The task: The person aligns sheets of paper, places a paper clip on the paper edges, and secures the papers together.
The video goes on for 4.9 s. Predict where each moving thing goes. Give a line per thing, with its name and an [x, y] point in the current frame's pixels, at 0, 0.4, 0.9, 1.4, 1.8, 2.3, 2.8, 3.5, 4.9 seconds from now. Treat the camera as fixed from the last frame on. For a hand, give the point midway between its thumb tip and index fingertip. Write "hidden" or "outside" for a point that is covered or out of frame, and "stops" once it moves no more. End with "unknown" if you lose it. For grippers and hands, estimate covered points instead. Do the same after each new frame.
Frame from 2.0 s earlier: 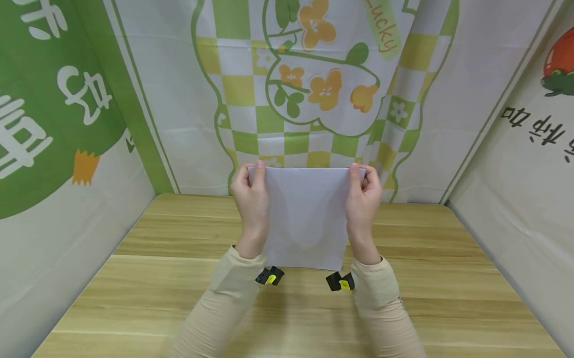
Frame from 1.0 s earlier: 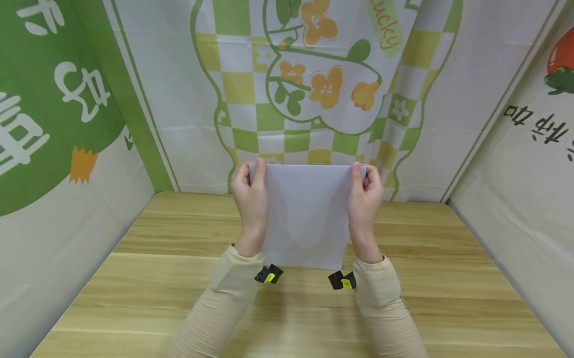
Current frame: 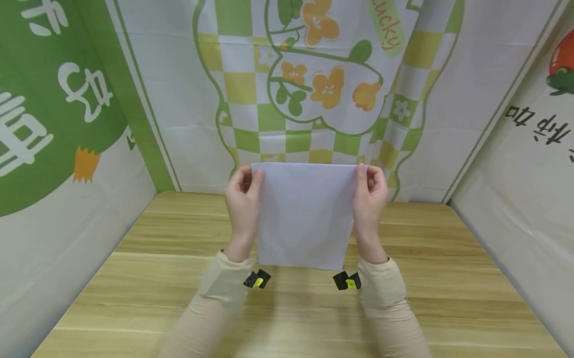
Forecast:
right hand: [350, 168] [353, 166] [361, 169] [364, 176] [364, 185] [362, 190] [358, 194] [353, 206] [346, 213]

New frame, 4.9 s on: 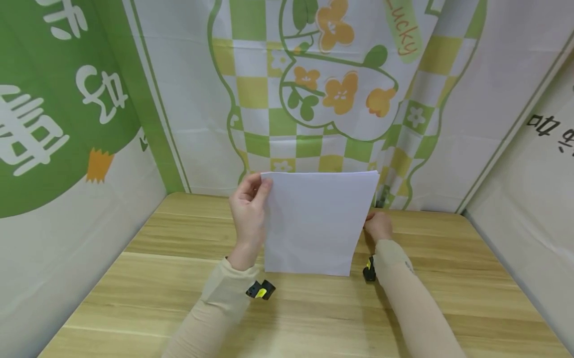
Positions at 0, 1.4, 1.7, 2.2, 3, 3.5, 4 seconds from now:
small paper clip: hidden hidden hidden hidden [365, 229] [367, 234] [368, 241]
right hand: [356, 220] [356, 224] [355, 222] [356, 224] [358, 232] [358, 234] [359, 237]

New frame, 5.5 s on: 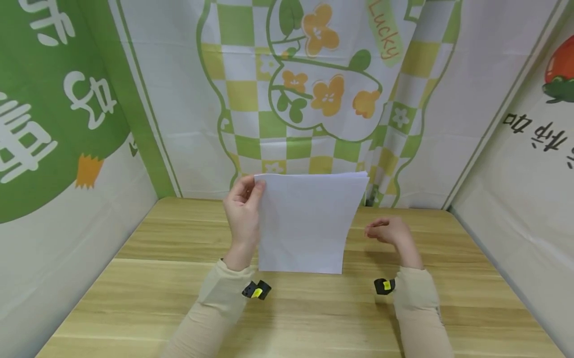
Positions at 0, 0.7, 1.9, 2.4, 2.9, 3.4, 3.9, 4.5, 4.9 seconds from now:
small paper clip: [366, 232] [369, 226] [374, 209] [373, 204] [357, 195] [346, 190] [339, 186] [330, 181] [320, 177]
right hand: [356, 228] [361, 220] [367, 205] [363, 201] [349, 192] [338, 186] [332, 181] [323, 176] [313, 171]

